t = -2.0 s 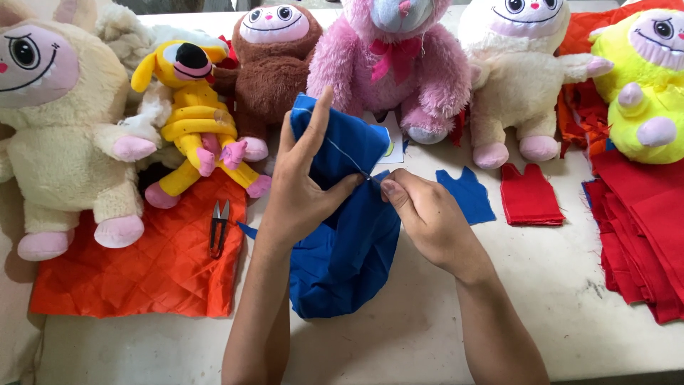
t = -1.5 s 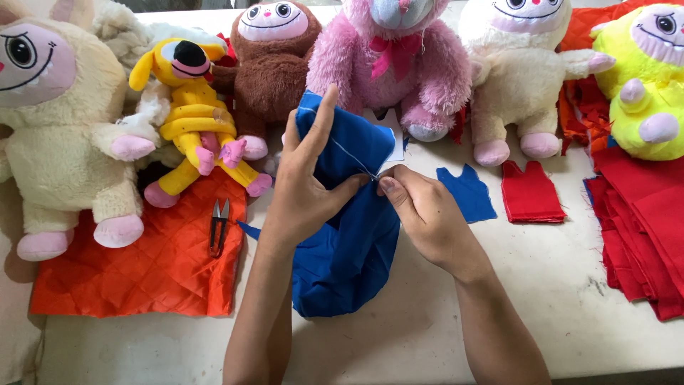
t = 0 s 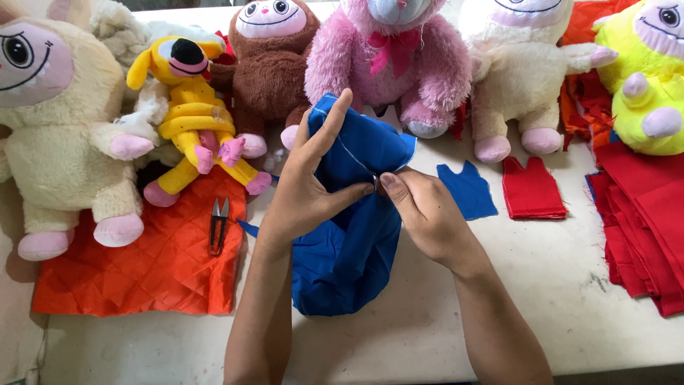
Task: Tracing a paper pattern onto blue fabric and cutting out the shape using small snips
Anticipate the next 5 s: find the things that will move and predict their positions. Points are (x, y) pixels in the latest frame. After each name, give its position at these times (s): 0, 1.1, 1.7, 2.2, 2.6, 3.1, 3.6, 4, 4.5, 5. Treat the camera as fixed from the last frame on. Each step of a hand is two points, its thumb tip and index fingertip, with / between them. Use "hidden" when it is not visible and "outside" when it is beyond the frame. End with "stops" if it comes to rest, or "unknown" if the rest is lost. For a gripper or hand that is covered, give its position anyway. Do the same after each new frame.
red and black thread snips: (377, 180) (375, 175) (379, 176) (383, 178) (385, 172) (394, 180) (393, 177) (394, 177) (392, 171) (393, 167)
left hand: (376, 184)/(349, 99) (371, 180)/(337, 94) (379, 186)/(349, 99) (389, 189)/(366, 103) (374, 178)/(352, 99) (385, 188)/(368, 107) (387, 192)/(374, 111) (387, 188)/(370, 107) (390, 190)/(375, 111) (394, 191)/(381, 111)
right hand: (384, 176)/(383, 205) (386, 175)/(378, 198) (388, 176)/(376, 198) (388, 174)/(404, 209) (392, 171)/(386, 197) (397, 169)/(407, 203) stops

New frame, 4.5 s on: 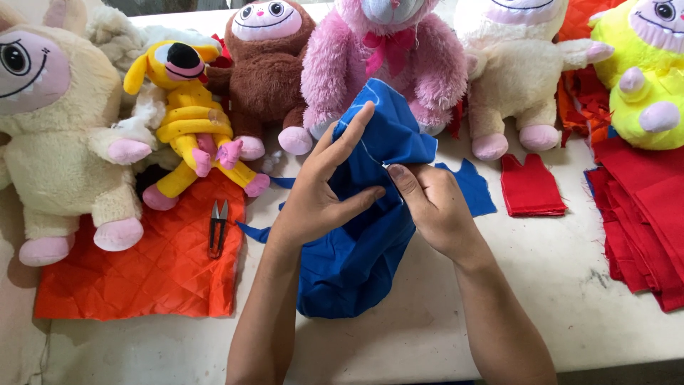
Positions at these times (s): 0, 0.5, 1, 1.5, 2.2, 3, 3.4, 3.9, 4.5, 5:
left hand: (386, 189)/(369, 110) (390, 190)/(375, 110) (380, 172)/(380, 114) (390, 177)/(381, 112) (393, 177)/(377, 108) (405, 187)/(390, 116) (402, 193)/(390, 120) (388, 176)/(380, 115) (384, 187)/(389, 136) (384, 188)/(391, 136)
right hand: (392, 169)/(408, 203) (393, 166)/(406, 200) (393, 166)/(413, 203) (398, 162)/(402, 196) (399, 162)/(394, 192) (397, 164)/(404, 202) (397, 162)/(408, 202) (400, 162)/(414, 197) (391, 170)/(409, 204) (391, 168)/(411, 205)

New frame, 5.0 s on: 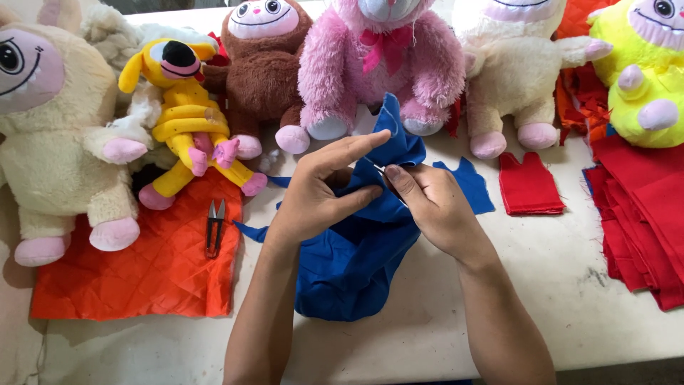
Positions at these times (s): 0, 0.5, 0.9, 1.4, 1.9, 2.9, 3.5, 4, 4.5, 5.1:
large blue fabric: (354, 249) (354, 250) (352, 250) (357, 250) (354, 251) (351, 255) (341, 258) (348, 263) stops
red and black thread snips: (385, 175) (385, 174) (385, 171) (388, 167) (392, 171) (396, 171) (472, 183) (462, 181) (496, 144) (465, 143)
small blue fabric piece with traced outline: hidden hidden hidden hidden (399, 135) (404, 140) (406, 163) (403, 219) (420, 175) (393, 146)
left hand: (381, 187)/(388, 134) (383, 189)/(391, 134) (385, 189)/(392, 133) (392, 194)/(389, 126) (391, 193)/(383, 121) (394, 203)/(389, 126) (376, 186)/(383, 149) (402, 197)/(403, 198) (399, 179)/(397, 179) (373, 149)/(373, 120)
right hand: (388, 167)/(409, 204) (389, 167)/(398, 200) (390, 166)/(400, 199) (398, 158)/(398, 208) (404, 159)/(412, 208) (404, 161)/(404, 211) (456, 200)/(452, 198) (424, 210)/(415, 176) (451, 150)/(454, 141) (419, 158)/(426, 145)

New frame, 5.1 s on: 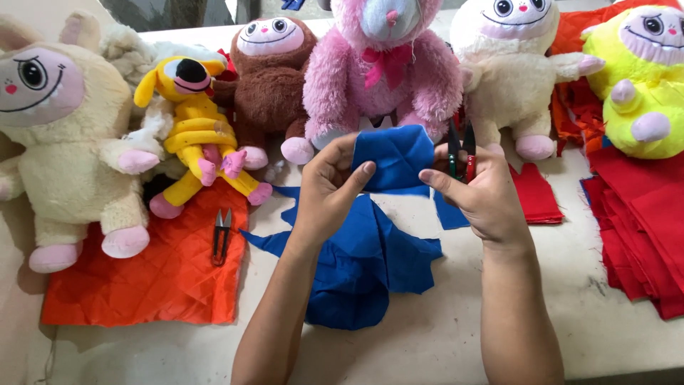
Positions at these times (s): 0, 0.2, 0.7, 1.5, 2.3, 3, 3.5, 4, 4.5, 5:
red and black thread snips: (462, 156) (446, 165) (438, 179) (445, 174) (461, 155) (473, 149) (457, 156) (408, 178) (394, 181) (394, 180)
small blue fabric piece with traced outline: (393, 159) (387, 172) (387, 191) (394, 204) (389, 173) (424, 154) (403, 170) (355, 133) (369, 141) (373, 142)
left hand: (374, 162)/(375, 135) (373, 170)/(339, 99) (380, 189)/(391, 171) (389, 195)/(404, 178) (372, 183)/(372, 183) (383, 173)/(405, 201) (393, 176)/(391, 148) (360, 163)/(340, 125) (379, 173)/(359, 129) (380, 173)/(360, 130)
right hand: (419, 170)/(424, 158) (410, 182)/(409, 170) (407, 197)/(409, 192) (415, 186)/(412, 183) (434, 166)/(434, 168) (446, 146)/(447, 159) (429, 171)/(425, 162) (421, 158)/(389, 194) (400, 167)/(382, 203) (399, 163)/(382, 200)

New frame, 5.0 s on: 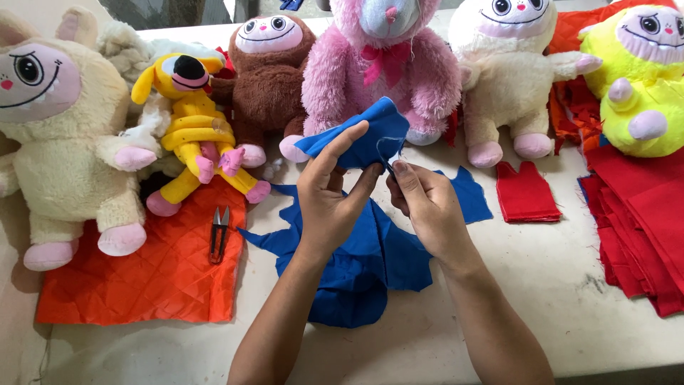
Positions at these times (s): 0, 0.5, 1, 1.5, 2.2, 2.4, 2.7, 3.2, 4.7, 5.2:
red and black thread snips: (393, 174) (396, 171) (395, 169) (396, 168) (413, 161) (421, 154) (420, 172) (403, 180) (396, 178) (395, 177)
small blue fabric piece with traced outline: (372, 136) (378, 138) (378, 137) (377, 139) (365, 137) (363, 140) (367, 144) (371, 150) stops
left hand: (380, 168)/(359, 123) (385, 170)/(365, 122) (387, 172)/(365, 122) (388, 172)/(364, 121) (385, 163)/(343, 110) (366, 153)/(353, 126) (372, 161)/(351, 122) (381, 176)/(362, 122) (384, 177)/(364, 116) (385, 180)/(365, 116)
right hand: (398, 158)/(381, 194) (401, 157)/(384, 192) (400, 156)/(383, 194) (405, 158)/(383, 188) (420, 148)/(406, 186) (432, 142)/(416, 179) (432, 144)/(408, 192) (414, 166)/(407, 211) (407, 165)/(396, 207) (403, 162)/(397, 205)

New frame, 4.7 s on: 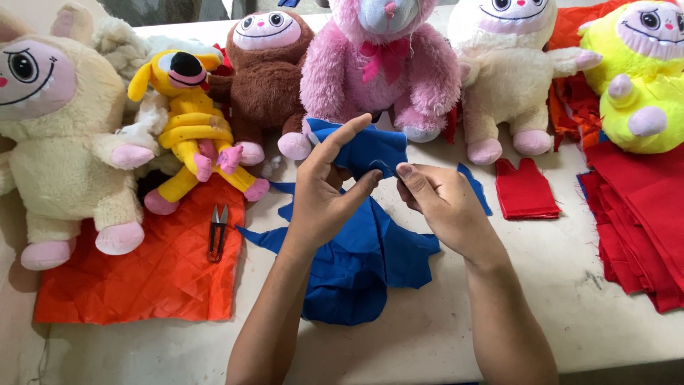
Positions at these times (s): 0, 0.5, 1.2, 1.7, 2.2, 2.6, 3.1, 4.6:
red and black thread snips: (397, 175) (395, 174) (392, 185) (387, 193) (389, 192) (391, 193) (390, 189) hidden
small blue fabric piece with traced outline: (370, 149) (372, 148) (375, 159) (374, 171) (378, 171) (380, 169) (376, 158) (385, 189)
left hand: (384, 174)/(364, 112) (385, 177)/(365, 113) (386, 191)/(378, 123) (379, 202)/(380, 136) (380, 204)/(383, 139) (383, 207)/(381, 137) (391, 209)/(392, 138) (374, 219)/(380, 142)
right hand: (408, 162)/(397, 204) (403, 159)/(398, 202) (398, 165)/(400, 211) (391, 180)/(398, 217) (395, 180)/(399, 218) (397, 180)/(394, 220) (395, 169)/(394, 212) (385, 205)/(406, 229)

